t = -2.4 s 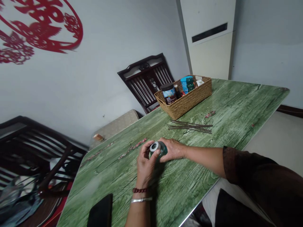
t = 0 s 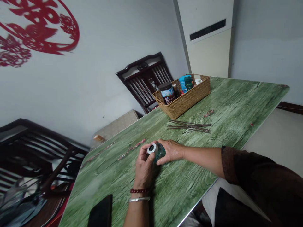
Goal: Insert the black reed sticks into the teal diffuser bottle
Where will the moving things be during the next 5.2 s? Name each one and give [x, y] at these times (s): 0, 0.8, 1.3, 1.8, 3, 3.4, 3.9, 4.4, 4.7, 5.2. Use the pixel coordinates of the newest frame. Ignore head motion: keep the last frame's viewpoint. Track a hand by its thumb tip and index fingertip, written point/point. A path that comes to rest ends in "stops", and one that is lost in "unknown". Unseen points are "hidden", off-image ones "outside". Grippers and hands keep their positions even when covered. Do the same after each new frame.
teal glass diffuser bottle: [159, 152] [158, 152] [158, 151] [158, 152] [155, 159] [155, 159] [155, 159] [155, 159] [156, 155] [157, 152]
left hand: [154, 152]/[151, 146] [155, 154]/[150, 142] [155, 153]/[151, 141] [154, 154]/[155, 142] [122, 177]/[130, 188] [144, 174]/[139, 188] [148, 169]/[142, 186] [131, 161]/[133, 161] [143, 153]/[141, 140] [152, 154]/[149, 140]
right hand: [156, 166]/[156, 147] [157, 166]/[156, 148] [158, 165]/[157, 147] [157, 163]/[157, 148] [166, 127]/[179, 134] [170, 153]/[185, 152] [170, 148]/[184, 150] [163, 157]/[167, 145] [157, 166]/[154, 145] [157, 165]/[155, 146]

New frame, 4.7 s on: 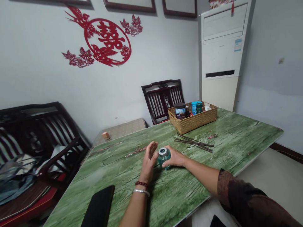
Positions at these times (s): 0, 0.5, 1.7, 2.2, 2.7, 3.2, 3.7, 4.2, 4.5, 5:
silver ring cap: [162, 151] [162, 150] [162, 150] [162, 150] [163, 150] [152, 147] [145, 158] stops
left hand: [157, 150]/[154, 141] [163, 154]/[161, 143] [148, 149]/[154, 141] [152, 149]/[155, 141] [162, 155]/[156, 142] [155, 150]/[149, 145] [148, 160]/[147, 154] [160, 153]/[156, 144] [168, 162]/[161, 146] [168, 162]/[164, 148]
right hand: [162, 168]/[162, 149] [162, 168]/[163, 151] [163, 167]/[163, 150] [163, 167]/[162, 151] [162, 168]/[162, 151] [163, 168]/[163, 150] [163, 167]/[163, 150] [171, 148]/[169, 140] [191, 141]/[190, 140] [188, 140]/[187, 141]

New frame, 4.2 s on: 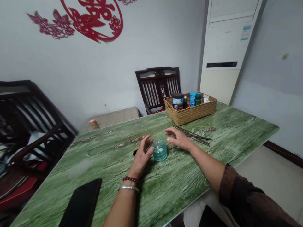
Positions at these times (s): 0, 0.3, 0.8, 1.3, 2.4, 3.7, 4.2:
black reed stick: hidden hidden [180, 129] [174, 114] [159, 125] stops
black reed stick: hidden hidden hidden hidden [180, 130] [162, 122] [145, 130]
left hand: [154, 146]/[150, 136] [163, 155]/[155, 138] [163, 156]/[159, 141] stops
right hand: [167, 141]/[164, 132] [188, 134]/[187, 133] [185, 133]/[184, 135] [169, 119]/[171, 120] [188, 135]/[186, 134] [160, 128]/[163, 128] [167, 128]/[167, 131]

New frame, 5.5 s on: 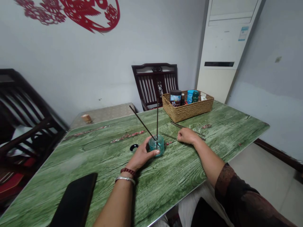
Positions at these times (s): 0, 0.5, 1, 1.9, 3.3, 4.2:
black reed stick: [174, 138] [182, 127] [175, 111] [148, 131] stops
black reed stick: hidden hidden hidden hidden [181, 132] [179, 108]
right hand: [179, 138]/[179, 139] [180, 121]/[181, 121] [172, 112]/[174, 111] [167, 123]/[166, 125] [183, 132]/[184, 131] [176, 111]/[178, 110]

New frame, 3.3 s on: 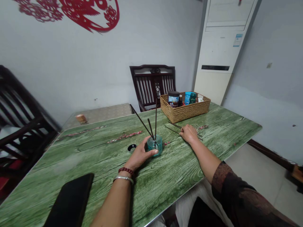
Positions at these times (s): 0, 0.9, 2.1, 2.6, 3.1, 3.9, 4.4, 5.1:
black reed stick: [179, 133] [178, 109] [152, 125] [158, 126] stops
black reed stick: hidden hidden hidden [183, 129] [181, 135] [182, 124] [173, 103] [155, 120]
right hand: [181, 133]/[182, 132] [175, 111]/[177, 110] [158, 131]/[156, 130] [187, 131]/[186, 132] [183, 134]/[183, 135] [180, 120]/[182, 119] [169, 108]/[173, 107] [151, 123]/[156, 122]

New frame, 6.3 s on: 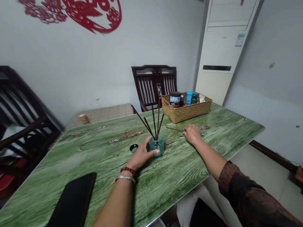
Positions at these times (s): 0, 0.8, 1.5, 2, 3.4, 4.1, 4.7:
teal glass diffuser bottle: [157, 146] [157, 146] [157, 147] [157, 146] [152, 123] [157, 119] [152, 123]
black reed stick: [159, 120] [159, 120] [159, 120] [159, 120] [149, 102] [153, 99] [148, 103]
black reed stick: [143, 122] [143, 122] [143, 122] [143, 122] [138, 104] [142, 102] [137, 105]
black reed stick: [149, 129] [149, 129] [149, 129] [149, 129] [144, 106] [149, 104] [143, 107]
black reed stick: [160, 126] [160, 126] [160, 126] [160, 126] [150, 106] [155, 104] [148, 107]
black reed stick: [154, 123] [154, 123] [154, 123] [154, 123] [145, 104] [150, 102] [144, 105]
black reed stick: [182, 131] [184, 129] [162, 118] [155, 126] [148, 107] stops
left hand: [160, 151]/[157, 138] [160, 151]/[157, 138] [160, 151]/[157, 137] [162, 151]/[155, 135] [149, 123]/[141, 119] [144, 135]/[135, 122] [150, 120]/[138, 116]
right hand: [184, 132]/[184, 131] [184, 126]/[181, 124] [160, 120]/[162, 117] [162, 133]/[159, 130] [166, 138]/[165, 138] [171, 125]/[166, 113] [161, 130]/[161, 129]

